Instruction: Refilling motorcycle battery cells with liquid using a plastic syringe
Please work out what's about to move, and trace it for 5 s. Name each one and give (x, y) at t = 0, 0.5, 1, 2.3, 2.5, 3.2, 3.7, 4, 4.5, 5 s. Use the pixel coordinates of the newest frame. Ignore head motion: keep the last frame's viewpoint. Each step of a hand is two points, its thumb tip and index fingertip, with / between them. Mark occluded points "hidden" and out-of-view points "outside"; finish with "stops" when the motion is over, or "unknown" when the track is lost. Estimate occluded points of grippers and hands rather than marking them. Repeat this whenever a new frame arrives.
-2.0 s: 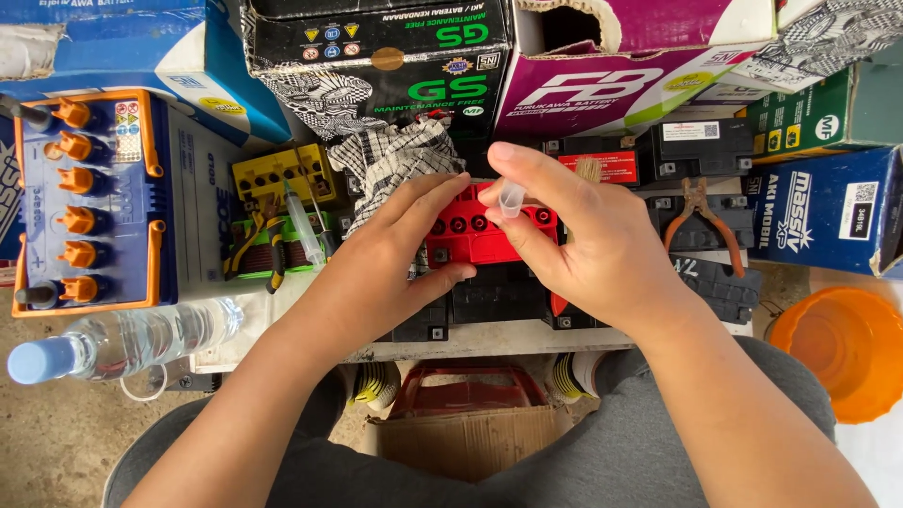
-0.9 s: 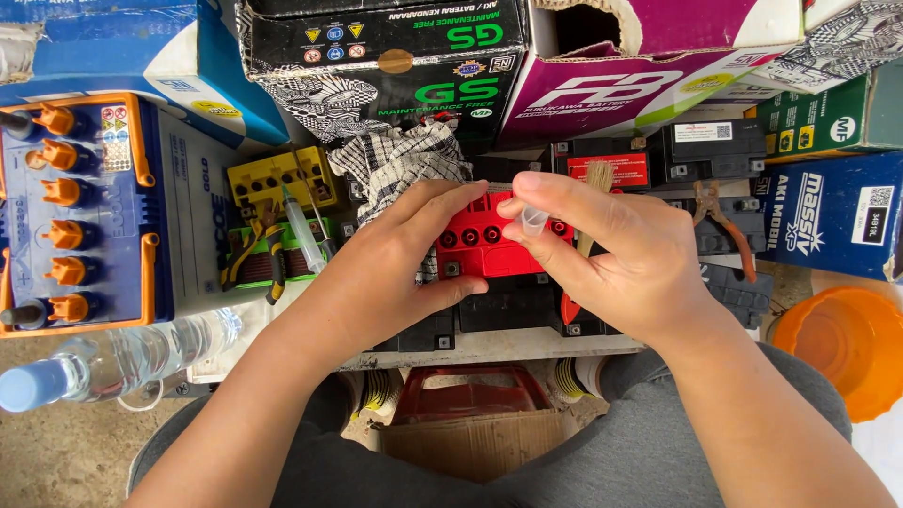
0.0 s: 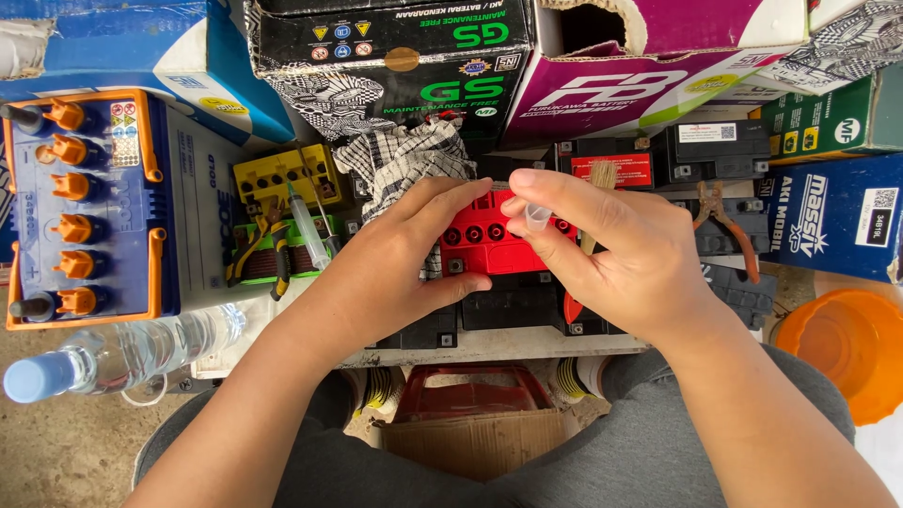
red-topped motorcycle battery: (505, 233) (505, 233) (506, 232) (506, 234) (506, 233) (506, 232) (506, 238) (509, 246) (500, 231) (485, 224)
clear plastic syringe: (538, 213) (535, 214) (535, 217) (534, 222) (534, 223) (548, 208) (616, 150) (626, 147) (652, 144) (635, 179)
left hand: (485, 284)/(491, 181) (486, 283)/(493, 184) (486, 284)/(494, 182) (487, 284)/(492, 182) (487, 284)/(492, 182) (494, 291)/(490, 178) (498, 292)/(485, 195) (493, 295)/(493, 202) (504, 289)/(489, 188) (499, 289)/(489, 188)
right hand: (527, 220)/(530, 176) (523, 221)/(520, 174) (527, 228)/(517, 179) (520, 227)/(509, 198) (516, 230)/(508, 197) (539, 211)/(538, 166) (628, 147)/(654, 87) (635, 146)/(667, 87) (655, 146)/(696, 87) (630, 180)/(632, 168)

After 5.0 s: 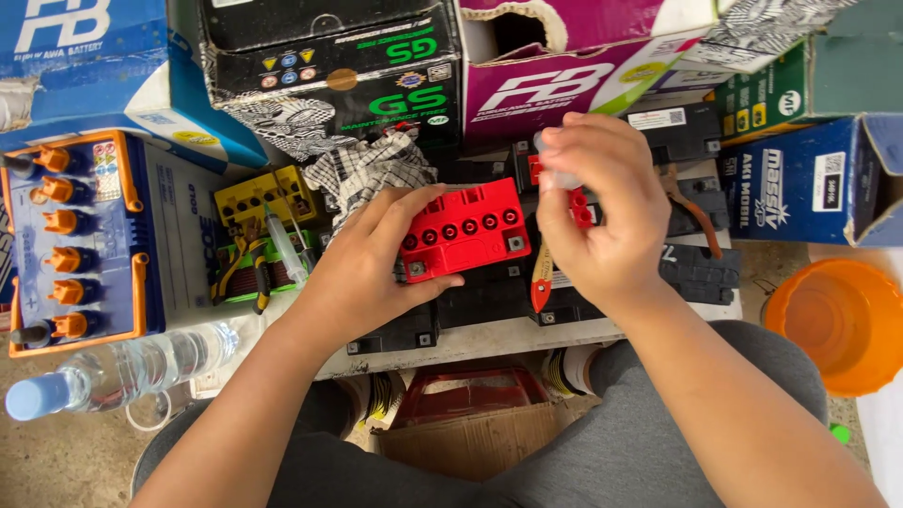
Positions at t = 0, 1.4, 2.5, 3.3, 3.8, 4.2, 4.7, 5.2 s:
red-topped motorcycle battery: (461, 229) (442, 216) stops
clear plastic syringe: (555, 167) (889, 418) (844, 352) (830, 348) (833, 343) (833, 344) stops
left hand: (461, 284)/(440, 189) (859, 466)/(894, 416) (801, 378)/(822, 361) (808, 379)/(817, 361) (810, 371)/(818, 354) (816, 370)/(824, 353) (822, 374)/(829, 357) (827, 382)/(833, 365)
right hand: (553, 168)/(549, 157) (864, 411)/(898, 407) (819, 357)/(834, 347) (812, 357)/(814, 349) (819, 354)/(820, 350) (824, 351)/(826, 344) (816, 346)/(825, 338) (810, 350)/(823, 339)

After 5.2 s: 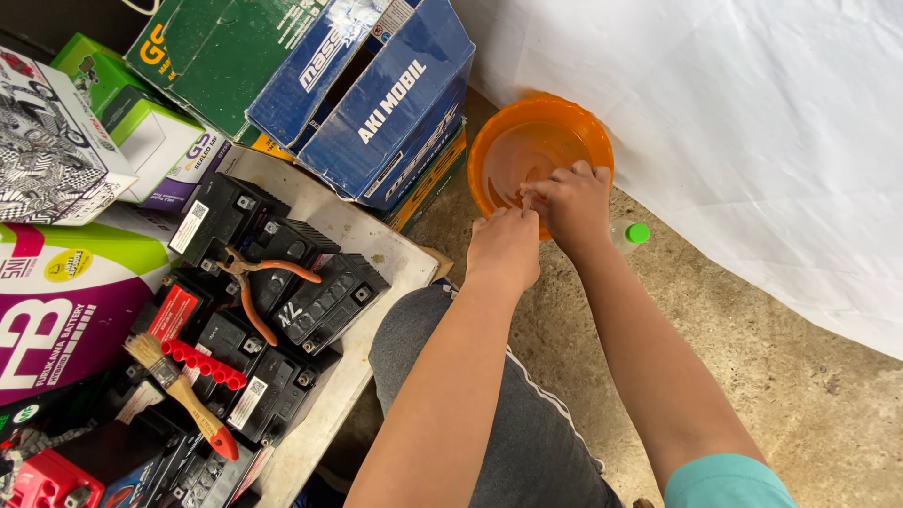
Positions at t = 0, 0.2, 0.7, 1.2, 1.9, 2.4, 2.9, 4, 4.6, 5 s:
red-topped motorcycle battery: (68, 476) (68, 476) (68, 476) (68, 476) (116, 466) (128, 459) (128, 459) (132, 455) stops
clear plastic syringe: (528, 202) (530, 200) (518, 241) (270, 430) outside outside outside outside outside outside
left hand: (519, 248)/(526, 221) (519, 255)/(525, 229) (481, 334)/(490, 289) outside outside outside outside outside outside outside
right hand: (536, 203)/(528, 190) (535, 208)/(527, 198) (499, 228)/(497, 216) (262, 439)/(233, 404) outside outside outside outside outside outside

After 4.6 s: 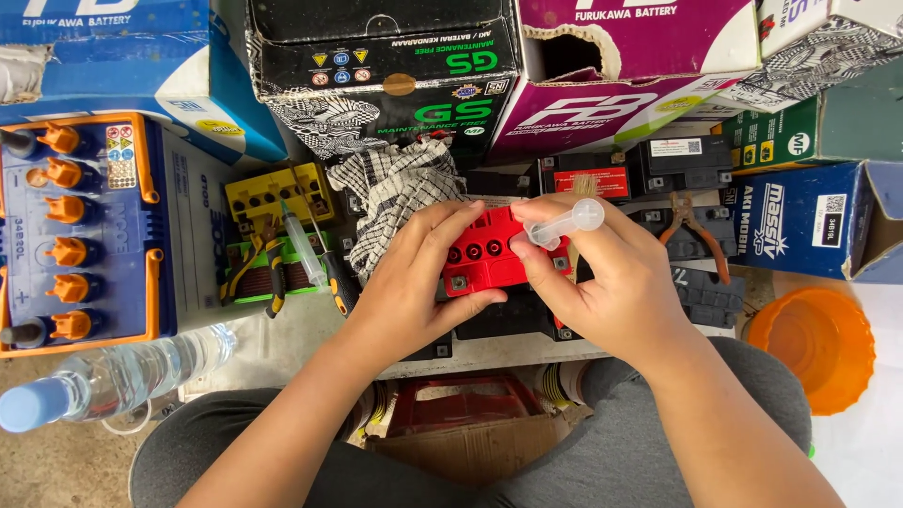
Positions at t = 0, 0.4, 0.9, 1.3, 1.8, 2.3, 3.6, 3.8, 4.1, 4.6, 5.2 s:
right hand: (522, 245)/(522, 207) (522, 249)/(586, 156) (527, 250)/(575, 185) (533, 252)/(586, 183) (530, 251)/(572, 184) (537, 250)/(581, 185) (525, 245)/(565, 172) (533, 245)/(557, 177) (531, 244)/(547, 189) (531, 244)/(550, 188) (530, 241)/(541, 197)

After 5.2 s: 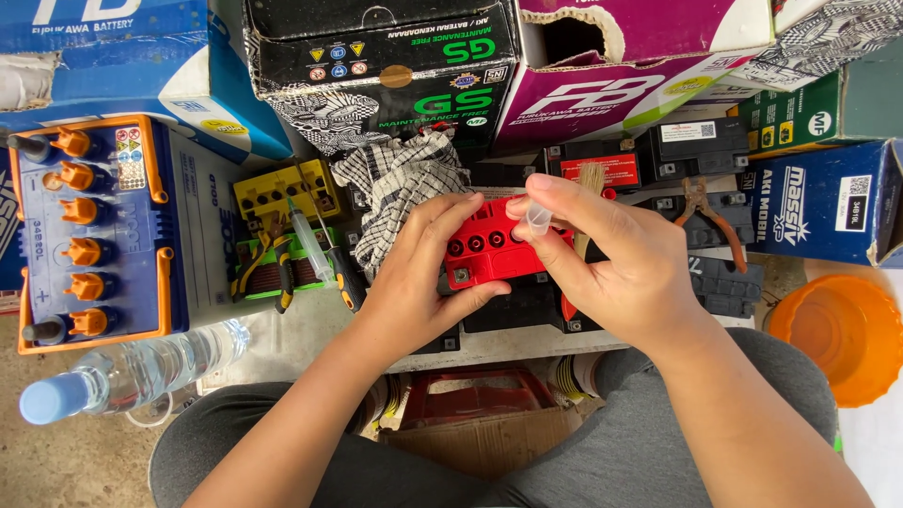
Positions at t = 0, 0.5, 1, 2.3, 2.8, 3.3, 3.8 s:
clear plastic syringe: (539, 214) (536, 217) (563, 208) (543, 221) (532, 217) (530, 215) (524, 220)
left hand: (507, 293)/(477, 198) (506, 293)/(477, 198) (501, 294)/(473, 187) (492, 294)/(464, 193) (490, 289)/(456, 181) stops
right hand: (531, 231)/(539, 185) (529, 227)/(534, 187) (558, 220)/(594, 162) (538, 233)/(551, 185) (530, 229)/(541, 187) (527, 223)/(537, 181) (523, 226)/(526, 193)

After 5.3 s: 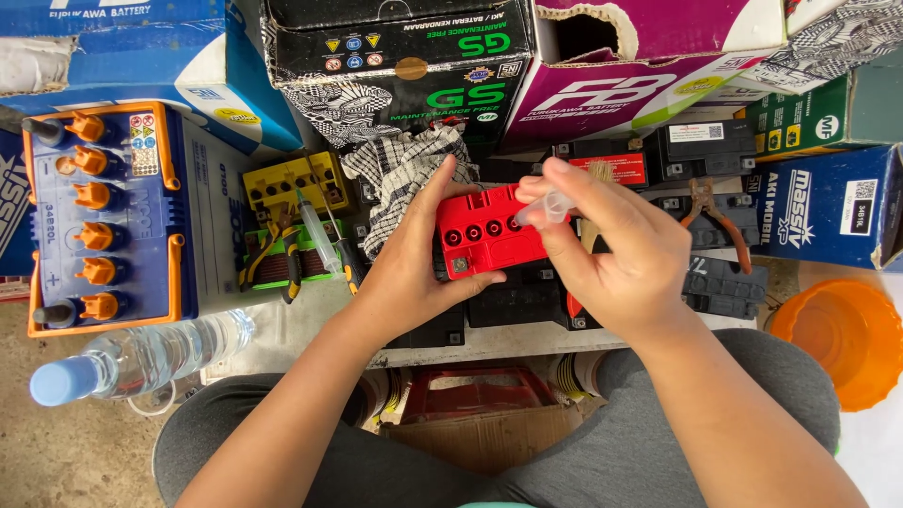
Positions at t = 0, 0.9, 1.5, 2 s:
red-topped motorcycle battery: (504, 229) (514, 249) (515, 250) (517, 256)
clear plastic syringe: (550, 207) (632, 160) (627, 165) (623, 169)
left hand: (500, 280)/(450, 164) (500, 291)/(481, 216) (502, 290)/(482, 219) (499, 284)/(485, 231)
right hand: (545, 212)/(553, 169) (652, 155)/(686, 103) (641, 160)/(674, 108) (636, 162)/(669, 112)

